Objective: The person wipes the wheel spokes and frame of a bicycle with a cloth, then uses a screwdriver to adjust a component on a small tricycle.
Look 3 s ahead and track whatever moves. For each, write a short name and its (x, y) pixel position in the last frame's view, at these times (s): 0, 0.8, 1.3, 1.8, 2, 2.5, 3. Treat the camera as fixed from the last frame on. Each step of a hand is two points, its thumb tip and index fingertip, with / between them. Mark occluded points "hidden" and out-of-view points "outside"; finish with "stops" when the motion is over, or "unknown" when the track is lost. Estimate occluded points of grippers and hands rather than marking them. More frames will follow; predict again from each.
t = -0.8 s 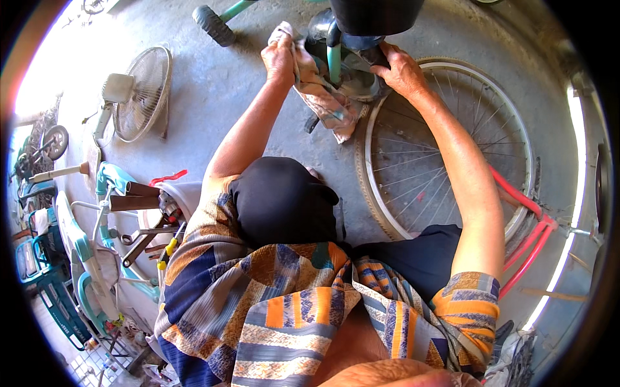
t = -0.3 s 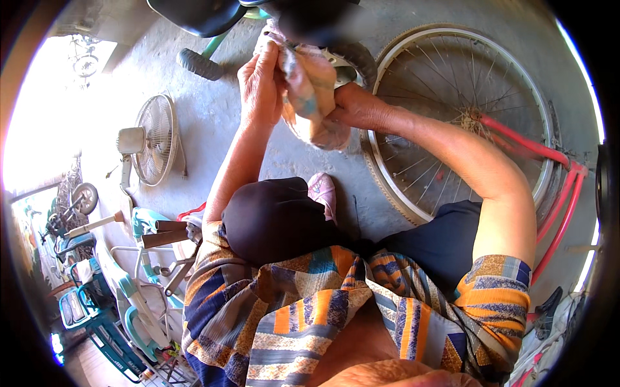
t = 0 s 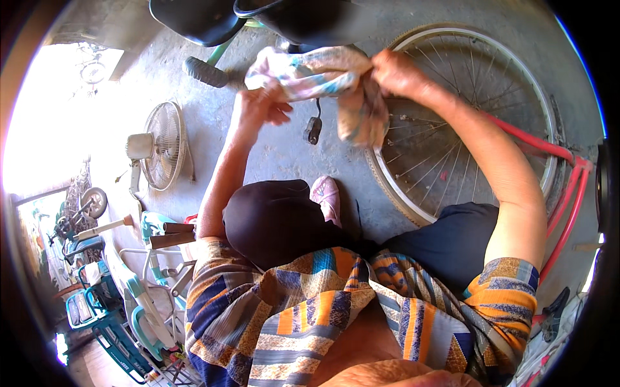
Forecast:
stained patterned cloth rag: (329, 82) (316, 84) (341, 86) (337, 76) (330, 75) (297, 82) (307, 90)
left hand: (275, 81)/(285, 98) (281, 14)/(263, 7) (335, 72)/(323, 51) (329, 84)/(320, 74) (303, 67)/(305, 59) (245, 59)/(249, 45) (228, 50)/(232, 41)
right hand: (371, 74)/(371, 79) (323, 43)/(315, 29) (378, 53)/(376, 51) (376, 36)/(386, 39) (378, 34)/(390, 39) (342, 59)/(353, 60) (321, 77)/(336, 72)

